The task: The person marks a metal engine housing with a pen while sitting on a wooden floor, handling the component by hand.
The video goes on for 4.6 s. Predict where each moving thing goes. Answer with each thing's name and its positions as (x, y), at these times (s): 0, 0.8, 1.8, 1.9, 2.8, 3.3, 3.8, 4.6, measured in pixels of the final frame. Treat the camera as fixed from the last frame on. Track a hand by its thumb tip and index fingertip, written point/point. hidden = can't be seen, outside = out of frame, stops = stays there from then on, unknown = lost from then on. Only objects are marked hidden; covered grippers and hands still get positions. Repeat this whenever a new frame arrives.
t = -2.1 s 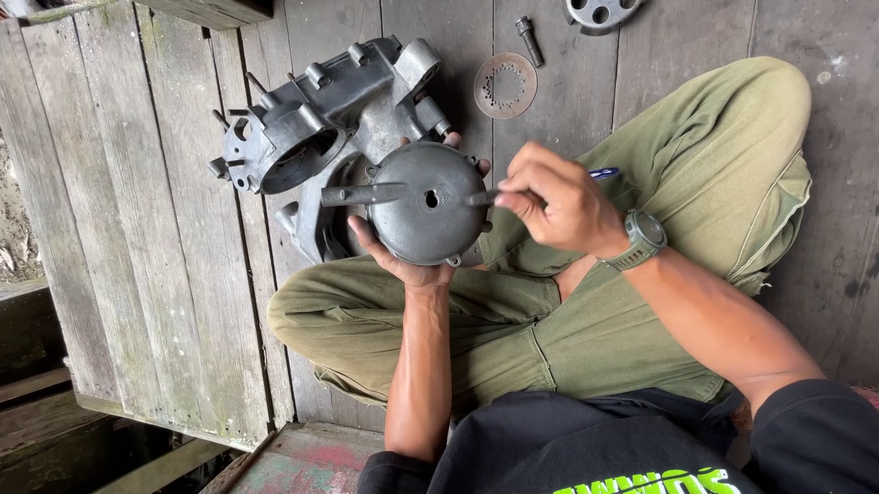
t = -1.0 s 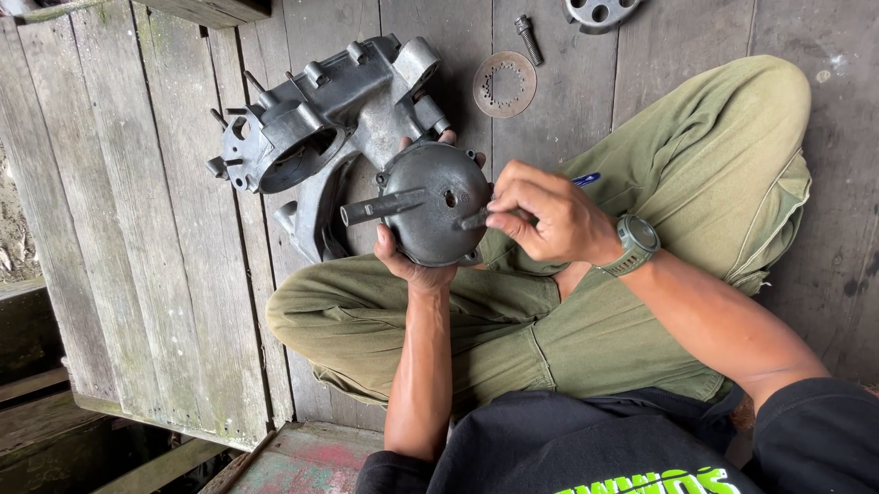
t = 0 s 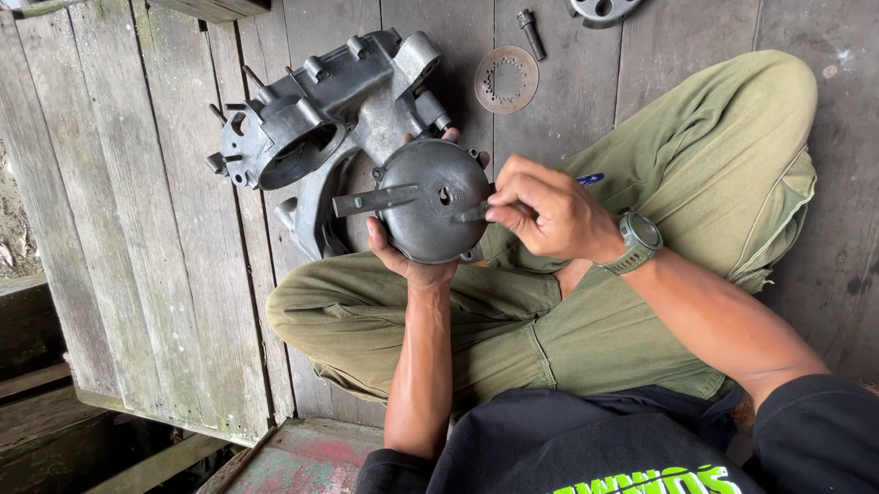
small blue-handled pen-like brush: (527, 198) (524, 200) (533, 180) (532, 181) (527, 190) (523, 203) (522, 208) (529, 193)
right hand: (486, 209)/(496, 205) (485, 214)/(492, 210) (497, 193)/(499, 189) (501, 190)/(503, 186) (493, 194)/(498, 194) (488, 209)/(491, 208) (484, 218)/(488, 215) (494, 197)/(497, 194)

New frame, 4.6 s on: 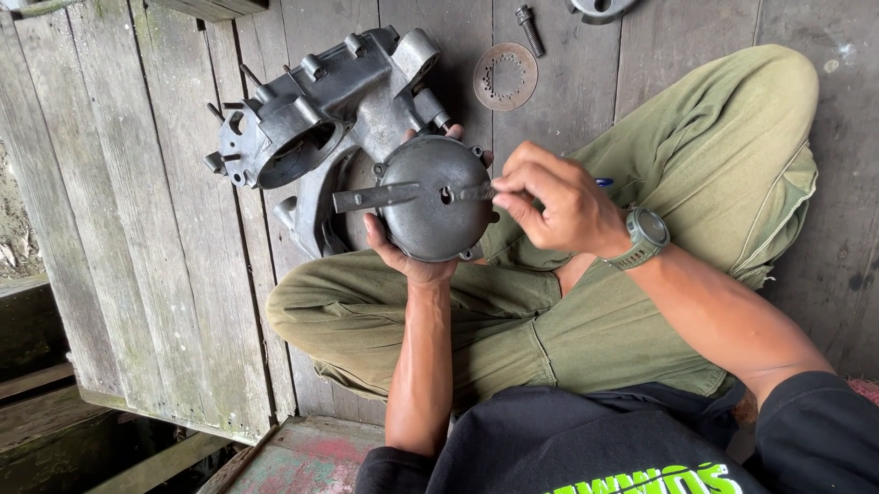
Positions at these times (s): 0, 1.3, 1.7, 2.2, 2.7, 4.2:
round dark metal engine cover: (430, 198) (433, 197) (439, 200) (448, 201) (453, 201) (455, 201)
small blue-handled pen-like brush: (532, 189) (523, 204) (521, 208) (528, 202) (523, 204) (520, 208)
left hand: (360, 220)/(404, 137) (365, 218)/(410, 133) (367, 213)/(419, 132) (377, 206)/(438, 133) (385, 198)/(450, 134) (389, 205)/(446, 131)
right hand: (496, 194)/(499, 190) (484, 213)/(490, 215) (482, 222)/(485, 222) (491, 211)/(493, 215) (484, 217)/(489, 216) (480, 222)/(486, 221)

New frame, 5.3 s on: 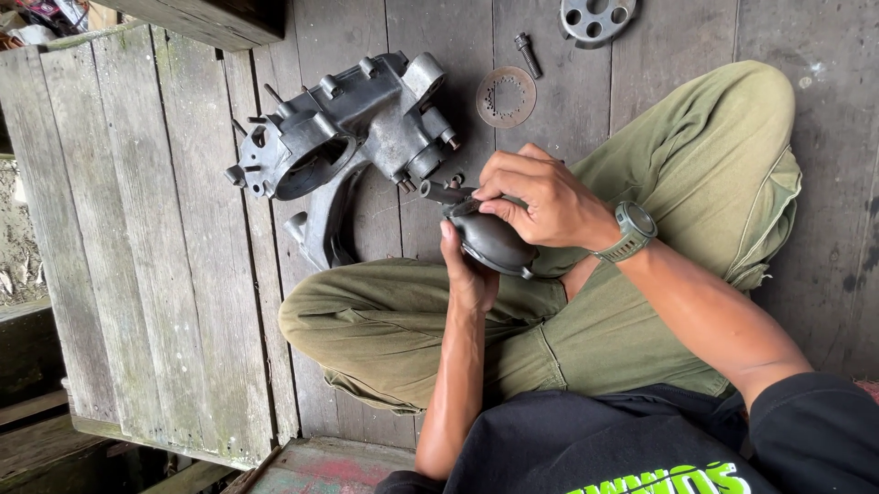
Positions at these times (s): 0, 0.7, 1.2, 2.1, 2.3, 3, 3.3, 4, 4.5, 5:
small blue-handled pen-like brush: (505, 188) (517, 182) (517, 181) (528, 162) (528, 170) (532, 163) (526, 161) (521, 173) (525, 172) (528, 167)
left hand: (434, 221)/(484, 189) (452, 215)/(483, 198) (469, 219)/(475, 194) (485, 218)/(462, 191) (484, 216)/(460, 192) (479, 216)/(458, 191) (479, 216)/(462, 187) (476, 219)/(475, 188) stops
right hand: (477, 202)/(485, 205) (489, 193)/(497, 198) (489, 194)/(495, 199) (502, 186)/(505, 186) (497, 194)/(497, 194) (508, 179)/(509, 180) (498, 187)/(498, 189) (498, 189)/(495, 192) (503, 179)/(498, 183) (505, 175)/(505, 181)

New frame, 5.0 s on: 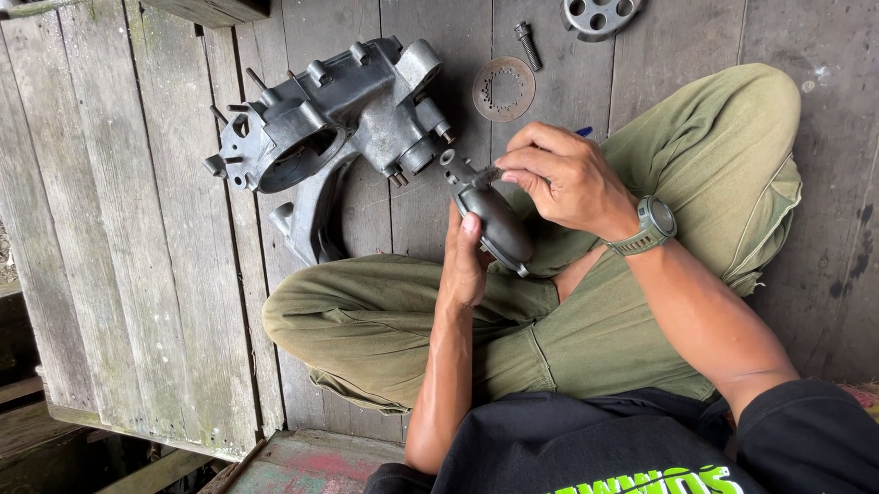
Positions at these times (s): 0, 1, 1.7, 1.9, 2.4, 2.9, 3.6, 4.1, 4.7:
round dark metal engine cover: (492, 220) (492, 226) (490, 232) (493, 235) (496, 239) (498, 243) (493, 228) (476, 221) (475, 220)
small blue-handled pen-like brush: (526, 158) (527, 163) (525, 156) (523, 157) (531, 151) (530, 154) (535, 154) (536, 159) (542, 167)
left hand: (471, 216)/(467, 180) (465, 220)/(478, 186) (459, 227)/(494, 203) (459, 224)/(502, 205) (452, 228)/(515, 216) (451, 226)/(521, 217) (495, 229)/(449, 191) (519, 226)/(424, 185) (519, 225)/(427, 185)
right hand: (501, 166)/(501, 172) (503, 172)/(501, 174) (507, 167)/(509, 175) (504, 171)/(503, 175) (513, 174)/(512, 178) (511, 180)/(510, 187) stops

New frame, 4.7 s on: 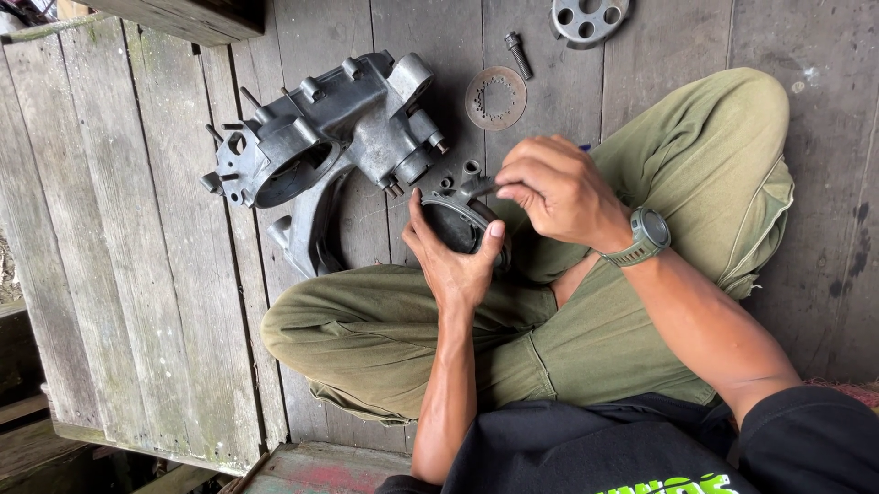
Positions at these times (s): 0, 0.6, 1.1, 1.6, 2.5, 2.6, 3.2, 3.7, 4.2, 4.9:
round dark metal engine cover: (463, 224) (465, 224) (452, 221) (451, 216) (446, 217) (445, 218) (449, 217) (467, 234) (479, 258) (473, 258)
small blue-handled pen-like brush: (523, 170) (528, 179) (518, 204) (526, 210) (539, 196) (538, 199) (531, 206) (552, 174) (533, 181) (533, 179)
left hand: (505, 228)/(415, 191) (509, 230)/(415, 188) (507, 226)/(396, 194) (504, 220)/(389, 201) (500, 227)/(383, 211) (499, 226)/(383, 210) (501, 228)/(387, 215) (494, 272)/(401, 184) (421, 283)/(477, 189) (406, 264)/(459, 198)
right hand: (496, 186)/(500, 187) (497, 190)/(500, 189) (493, 209)/(496, 210) (497, 214)/(503, 212) (521, 203)/(523, 205) (520, 203)/(521, 205) (494, 217)/(502, 220) (523, 174)/(520, 173) (510, 194)/(503, 193) (505, 205)/(497, 209)

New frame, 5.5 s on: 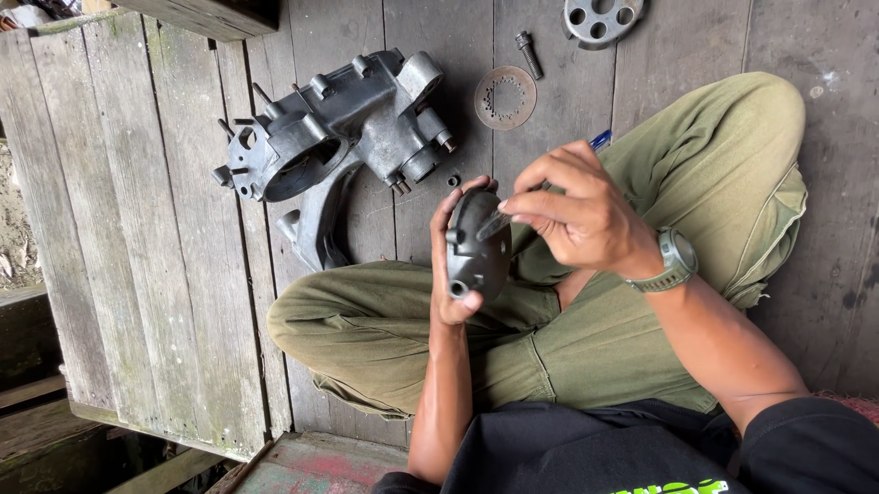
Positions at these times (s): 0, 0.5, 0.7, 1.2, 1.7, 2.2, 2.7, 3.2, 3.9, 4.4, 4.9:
small blue-handled pen-like brush: (544, 187) (529, 203) (540, 183) (538, 182) (524, 191) (522, 185) (545, 174) (542, 168) (537, 159) (545, 150) (543, 153)
left hand: (478, 311)/(453, 189) (496, 302)/(453, 194) (485, 310)/(451, 194) (469, 310)/(460, 193) (450, 315)/(466, 195) (435, 316)/(466, 199) (429, 298)/(455, 216) (407, 296)/(437, 218) (398, 293)/(431, 220) stops
right hand: (512, 216)/(505, 214) (496, 236)/(491, 237) (510, 208)/(504, 208) (507, 212)/(500, 211) (494, 216)/(486, 215) (500, 201)/(492, 203) (521, 186)/(514, 192) (517, 185)/(508, 192) (517, 183)/(508, 190) (527, 173)/(519, 179) (524, 172)/(515, 181)

